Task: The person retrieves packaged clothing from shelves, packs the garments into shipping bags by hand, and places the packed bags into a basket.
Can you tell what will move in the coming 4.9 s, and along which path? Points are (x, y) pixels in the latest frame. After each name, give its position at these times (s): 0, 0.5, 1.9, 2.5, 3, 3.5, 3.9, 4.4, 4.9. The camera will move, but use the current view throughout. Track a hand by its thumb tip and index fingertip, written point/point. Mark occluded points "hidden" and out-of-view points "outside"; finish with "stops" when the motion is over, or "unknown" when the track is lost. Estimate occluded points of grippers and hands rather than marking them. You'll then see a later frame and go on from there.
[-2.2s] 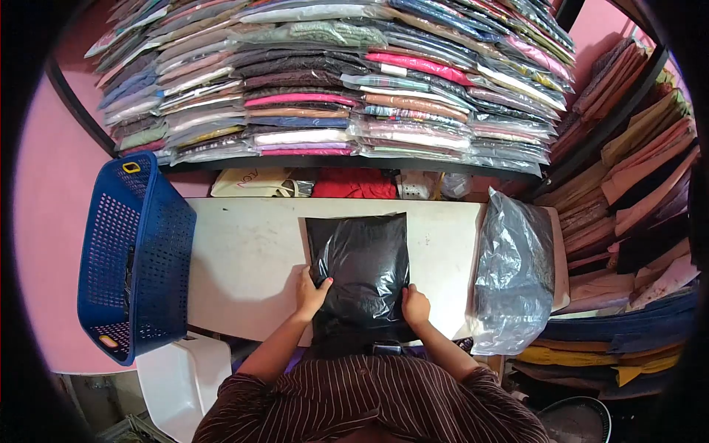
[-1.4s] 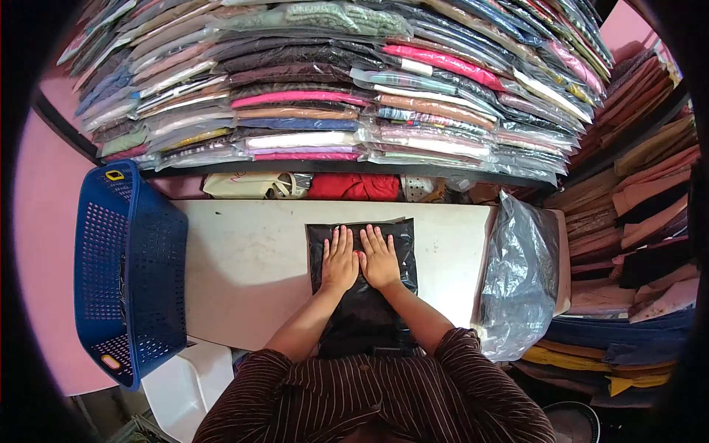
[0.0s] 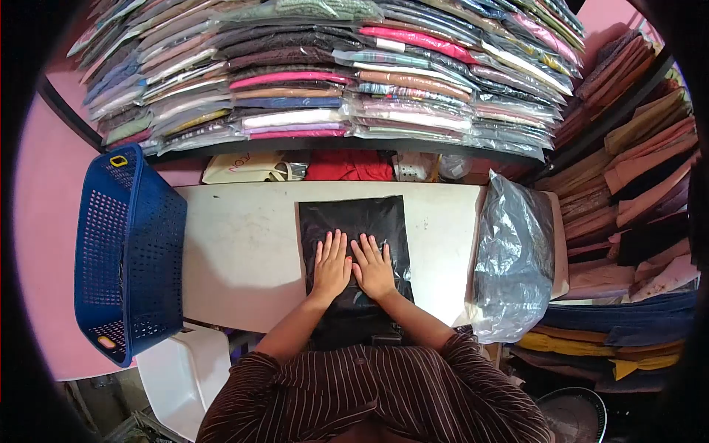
left hand: (349, 258)/(342, 234) (332, 275)/(322, 249) (307, 339)/(317, 325) (306, 306)/(306, 315) (308, 300)/(307, 306) (346, 318)/(349, 300) (344, 317)/(349, 299) (309, 314)/(318, 297) (303, 310)/(306, 303)
right hand: (353, 264)/(356, 241) (386, 271)/(395, 248) (414, 328)/(411, 319) (410, 295)/(412, 299) (406, 291)/(411, 296) (407, 290)/(413, 292) (365, 317)/(351, 301) (407, 307)/(401, 290) (419, 300)/(414, 295)

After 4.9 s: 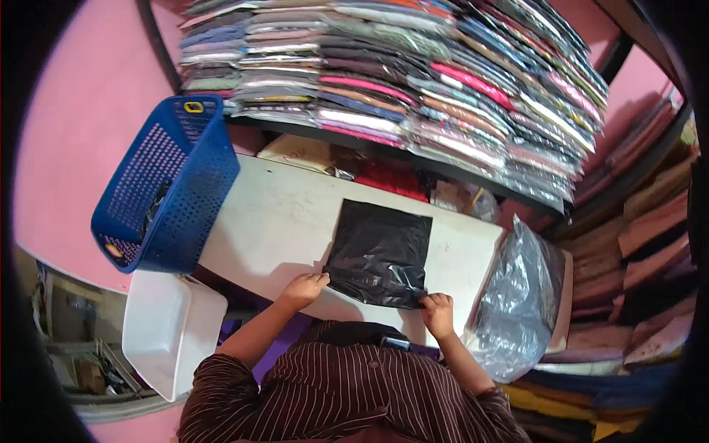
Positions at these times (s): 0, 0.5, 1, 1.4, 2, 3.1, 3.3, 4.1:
black plastic shipping bag: (380, 254) (339, 221) (76, 135) (129, 146) (179, 175) (163, 183) stops
left hand: (318, 286)/(324, 281) (270, 206)/(270, 202) (71, 141)/(74, 139) (113, 169)/(115, 169) (152, 190)/(154, 187) (313, 195)/(304, 172) (315, 250)/(303, 229) (313, 256)/(303, 236)
right hand: (425, 308)/(422, 302) (427, 198)/(429, 199) (191, 24)/(193, 20) (178, 85)/(178, 83) (194, 132)/(201, 124) (429, 148)/(429, 145) (482, 132)/(488, 126) outside

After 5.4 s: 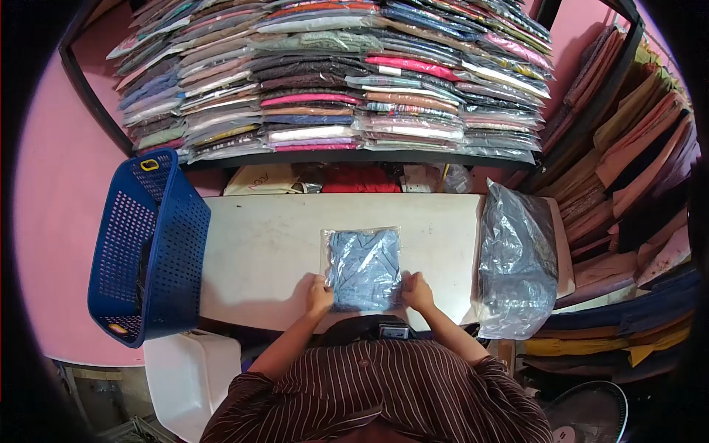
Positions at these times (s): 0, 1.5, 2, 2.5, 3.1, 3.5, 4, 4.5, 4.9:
blue garment in clear plastic: (363, 269) (364, 264) (363, 260) (360, 265) (360, 265) (360, 265) (360, 265) (360, 265) (403, 257)
orange shirt in clear plastic: hidden hidden hidden outside outside (368, 143) (363, 263) (366, 267) (369, 268)
left hand: (333, 287)/(328, 282) (360, 258)/(350, 234) (360, 256)/(350, 233) (319, 278)/(303, 257) (314, 284)/(298, 263) (311, 281)/(298, 264) (338, 265)/(333, 256) (341, 269)/(335, 250) (342, 270)/(332, 250)
right hand: (402, 288)/(411, 277) (368, 253)/(374, 231) (368, 252)/(375, 230) (364, 146)/(366, 135) outside (376, 232)/(373, 214) (392, 269)/(401, 265) (383, 284)/(391, 273) (391, 285)/(402, 272)

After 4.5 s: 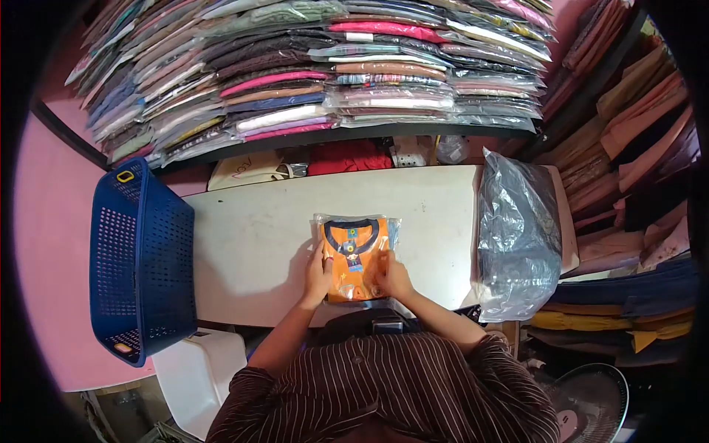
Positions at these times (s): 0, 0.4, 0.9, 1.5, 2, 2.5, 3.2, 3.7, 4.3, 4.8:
blue garment in clear plastic: (393, 235) (394, 243) (392, 231) (367, 285) stops
orange shirt in clear plastic: (354, 258) (357, 260) (356, 258) (360, 247) (362, 247) (361, 247) (362, 247) (373, 247) (374, 255) (374, 255)
black plastic shipping bag: hidden hidden hidden hidden hidden hidden (520, 327) (576, 303) (364, 211) (268, 245)
left hand: (329, 260)/(321, 240) (330, 261)/(318, 240) (349, 267)/(339, 239) (338, 254)/(320, 238) (338, 251)/(319, 237) (338, 253)/(322, 237) (338, 253)/(320, 238) (345, 248)/(328, 230) (306, 235)/(305, 219) (236, 304)/(235, 296)
right hand: (375, 272)/(384, 259) (383, 273)/(394, 257) (362, 269)/(370, 240) (437, 285)/(441, 283) (503, 296)/(510, 287) (494, 287)/(505, 283) (517, 328)/(521, 327) (587, 271)/(594, 266) (409, 228)/(406, 218) (338, 272)/(333, 268)

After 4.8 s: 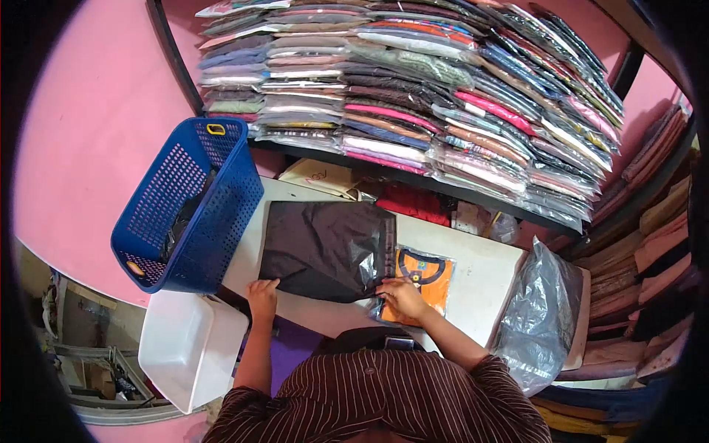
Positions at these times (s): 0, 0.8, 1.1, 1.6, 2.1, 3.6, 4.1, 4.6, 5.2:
blue garment in clear plastic: (380, 310) (385, 272) (384, 265) (425, 268) (401, 283) (365, 288) (399, 295) (389, 291) hidden
orange shirt in clear plastic: (421, 285) (416, 287) (415, 289) (407, 278) (410, 277) hidden hidden hidden hidden
black plastic shipping bag: (328, 250) (300, 264) (300, 264) (300, 264) (298, 264) (363, 233) (344, 259) (336, 257) (335, 268)
left hand: (273, 287)/(276, 280) (381, 291)/(370, 278) (397, 298)/(389, 287) (406, 294)/(409, 297) (332, 290)/(321, 284) (355, 296)/(357, 293) (305, 282)/(299, 276) (313, 277)/(301, 260) (388, 263)/(388, 254)
right hand: (382, 297)/(379, 292) (429, 291)/(439, 293) (429, 290)/(442, 287) (398, 314)/(426, 280) (416, 303)/(426, 276) (363, 266)/(374, 267) (350, 290)/(354, 264) (377, 317)/(380, 302) (384, 313)/(384, 318)

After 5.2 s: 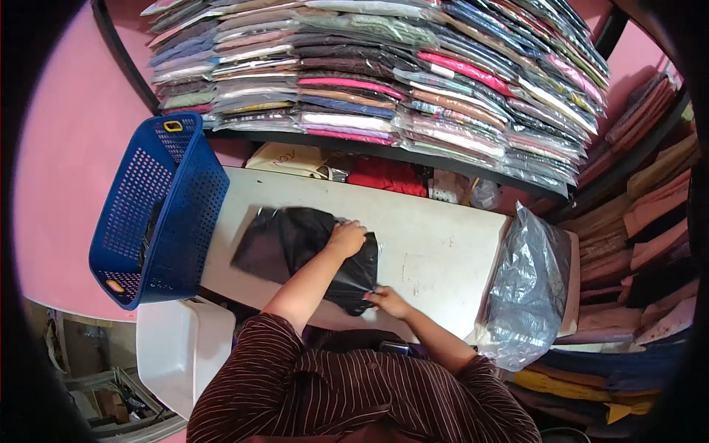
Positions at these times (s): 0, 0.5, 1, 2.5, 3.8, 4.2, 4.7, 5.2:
black plastic shipping bag: (308, 255) (346, 281) (390, 245) (379, 264) (381, 267) (381, 268) (382, 265) (378, 276)
left hand: (363, 242)/(363, 233) (350, 235)/(344, 234) (345, 196)/(345, 199) (331, 285)/(321, 285) (355, 226)/(339, 209) (367, 228)/(364, 209) (375, 256)/(369, 233) (345, 277)/(340, 249)
right hand: (365, 296)/(366, 301) (397, 292)/(396, 288) (459, 254)/(464, 244) (419, 296)/(425, 297) (415, 234)/(433, 221) (393, 231)/(403, 215) (384, 262)/(400, 240) (399, 299)/(416, 269)

